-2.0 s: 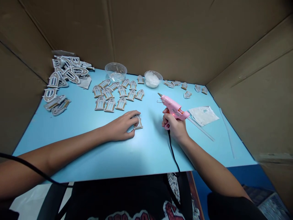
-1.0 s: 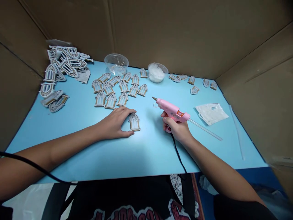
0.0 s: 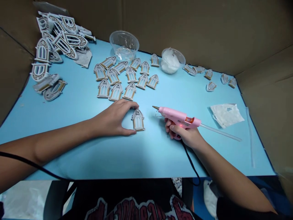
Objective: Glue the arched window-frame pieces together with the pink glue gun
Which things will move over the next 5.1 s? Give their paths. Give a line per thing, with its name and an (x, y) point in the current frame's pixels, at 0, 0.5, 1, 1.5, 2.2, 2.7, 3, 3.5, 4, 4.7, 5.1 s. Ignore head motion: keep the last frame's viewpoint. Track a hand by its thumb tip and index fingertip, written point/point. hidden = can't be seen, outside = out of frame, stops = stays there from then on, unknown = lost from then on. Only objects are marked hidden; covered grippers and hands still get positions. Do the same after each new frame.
pink hot glue gun: (177, 117) (178, 122) (164, 146) (158, 148) (158, 148) (159, 148) (159, 148) (158, 147) (185, 120) (197, 104) (192, 101)
small white and gold arched window frame: (138, 120) (136, 123) (139, 127) (139, 128) (139, 128) (140, 127) (139, 127) (139, 127) (148, 119) (166, 108) (162, 109)
left hand: (135, 132)/(137, 109) (133, 135)/(137, 112) (135, 140)/(139, 114) (137, 141)/(141, 114) (137, 140)/(140, 115) (137, 141)/(140, 116) (137, 140)/(140, 116) (137, 139)/(139, 115) (145, 130)/(146, 107) (164, 119)/(164, 95) (161, 122)/(161, 97)
right hand: (168, 127)/(167, 124) (167, 130)/(168, 129) (163, 140)/(159, 144) (165, 138)/(160, 149) (165, 138)/(163, 151) (167, 138)/(164, 151) (167, 138)/(164, 151) (165, 138)/(161, 147) (184, 125)/(187, 129) (191, 111)/(196, 115) (186, 109)/(187, 110)

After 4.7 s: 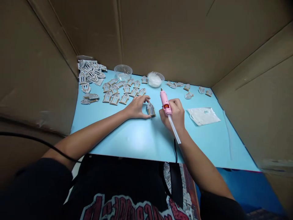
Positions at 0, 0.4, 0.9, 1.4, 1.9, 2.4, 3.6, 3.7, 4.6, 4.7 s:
pink hot glue gun: (165, 104) (164, 103) (162, 106) (152, 114) (155, 107) (156, 110) (139, 131) stops
small white and gold arched window frame: (151, 110) (148, 111) (137, 116) (126, 119) (127, 121) (123, 119) (126, 120) stops
left hand: (150, 119)/(149, 101) (147, 121)/(147, 103) (135, 125)/(137, 108) (124, 128)/(126, 109) (126, 125)/(126, 116) (122, 131)/(124, 109) (126, 131)/(128, 110) stops
right hand: (162, 109)/(165, 111) (161, 109)/(162, 110) (159, 112)/(159, 112) (149, 120)/(147, 118) (149, 112)/(149, 112) (149, 116)/(149, 116) (142, 127)/(143, 134) stops

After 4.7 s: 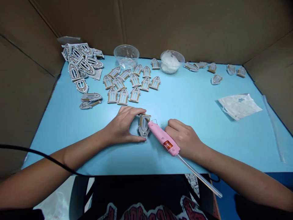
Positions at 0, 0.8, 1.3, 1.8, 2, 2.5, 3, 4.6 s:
pink hot glue gun: (163, 137) (163, 137) (177, 122) (179, 115) (181, 113) (182, 112) (181, 113) hidden
small white and gold arched window frame: (144, 125) (144, 124) (141, 120) (140, 117) (140, 117) (140, 123) (142, 132) (202, 80)
left hand: (145, 139)/(144, 113) (145, 137)/(145, 113) (142, 133)/(141, 107) (142, 129)/(138, 105) (143, 131)/(137, 106) (143, 136)/(142, 110) (144, 117)/(145, 119) (139, 120)/(139, 100)
right hand: (168, 131)/(170, 141) (167, 131)/(170, 140) (172, 125)/(173, 127) (175, 120)/(175, 121) (176, 118)/(176, 119) (176, 117)/(177, 119) (174, 118)/(174, 120) unknown

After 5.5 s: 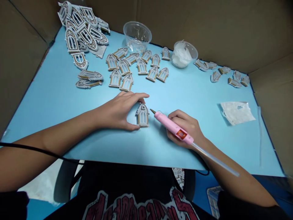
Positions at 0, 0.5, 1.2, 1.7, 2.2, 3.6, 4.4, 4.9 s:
pink hot glue gun: (174, 128) (165, 137) (166, 137) (166, 137) (166, 135) (166, 133) (171, 121) (179, 114)
small white and gold arched window frame: (142, 116) (146, 121) (146, 120) (146, 119) (147, 117) (147, 114) (148, 116) (144, 116)
left hand: (137, 126)/(148, 99) (141, 130)/(153, 104) (142, 131)/(152, 105) (142, 130)/(151, 104) (143, 128)/(150, 102) (145, 125)/(150, 102) (145, 122)/(154, 107) (137, 124)/(149, 98)
right hand: (168, 127)/(170, 130) (171, 127)/(170, 136) (173, 126)/(172, 137) (174, 127)/(173, 137) (174, 126)/(172, 135) (173, 126)/(171, 133) (172, 125)/(170, 124) (178, 119)/(178, 118)

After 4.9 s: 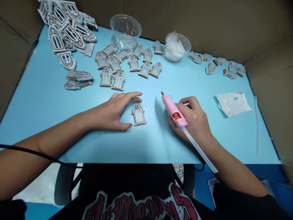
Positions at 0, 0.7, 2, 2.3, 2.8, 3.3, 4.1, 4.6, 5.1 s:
pink hot glue gun: (174, 111) (172, 116) (161, 133) (161, 133) (162, 132) (161, 132) (162, 131) (160, 131) (177, 105)
small white and gold arched window frame: (139, 114) (132, 112) (140, 118) (140, 119) (140, 117) (140, 117) (140, 116) stops
left hand: (132, 123)/(142, 96) (131, 125)/(137, 91) (139, 129)/(147, 105) (140, 129)/(148, 105) (140, 129)/(147, 105) (139, 128)/(146, 105) (139, 127)/(146, 105) (139, 125)/(147, 106) (136, 126)/(144, 102)
right hand: (173, 116)/(173, 115) (170, 119)/(171, 122) (168, 125)/(165, 133) (168, 125)/(165, 133) (170, 126)/(167, 133) (168, 127)/(165, 132) (167, 126)/(166, 132) (167, 125)/(165, 130) (179, 112)/(179, 110)

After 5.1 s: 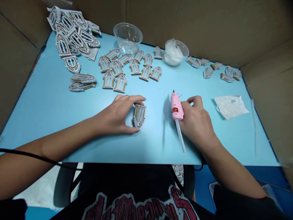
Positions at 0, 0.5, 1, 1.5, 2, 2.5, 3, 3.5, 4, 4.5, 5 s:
pink hot glue gun: (176, 107) (176, 106) (178, 108) (174, 110) (162, 130) (158, 136) (158, 136) (159, 136) (160, 135) stops
small white and gold arched window frame: (139, 116) (140, 118) (208, 73) stops
small white and gold arched window frame: (120, 84) (120, 84) (119, 83) (126, 104) (132, 112) (138, 121) (139, 121) (140, 120) (140, 119) stops
left hand: (137, 126)/(145, 103) (130, 135)/(118, 132) (125, 102)/(129, 86) (128, 115)/(132, 89) (129, 121)/(138, 92) (137, 129)/(151, 106) (137, 131)/(150, 104) (139, 130)/(149, 104) (139, 130)/(149, 103) (140, 129)/(146, 102) (141, 129)/(146, 102)
right hand: (178, 113)/(179, 111) (177, 113)/(177, 110) (176, 111)/(176, 110) (173, 115)/(173, 115) (165, 123)/(163, 129) (164, 124)/(164, 134) (166, 125)/(167, 136) stops

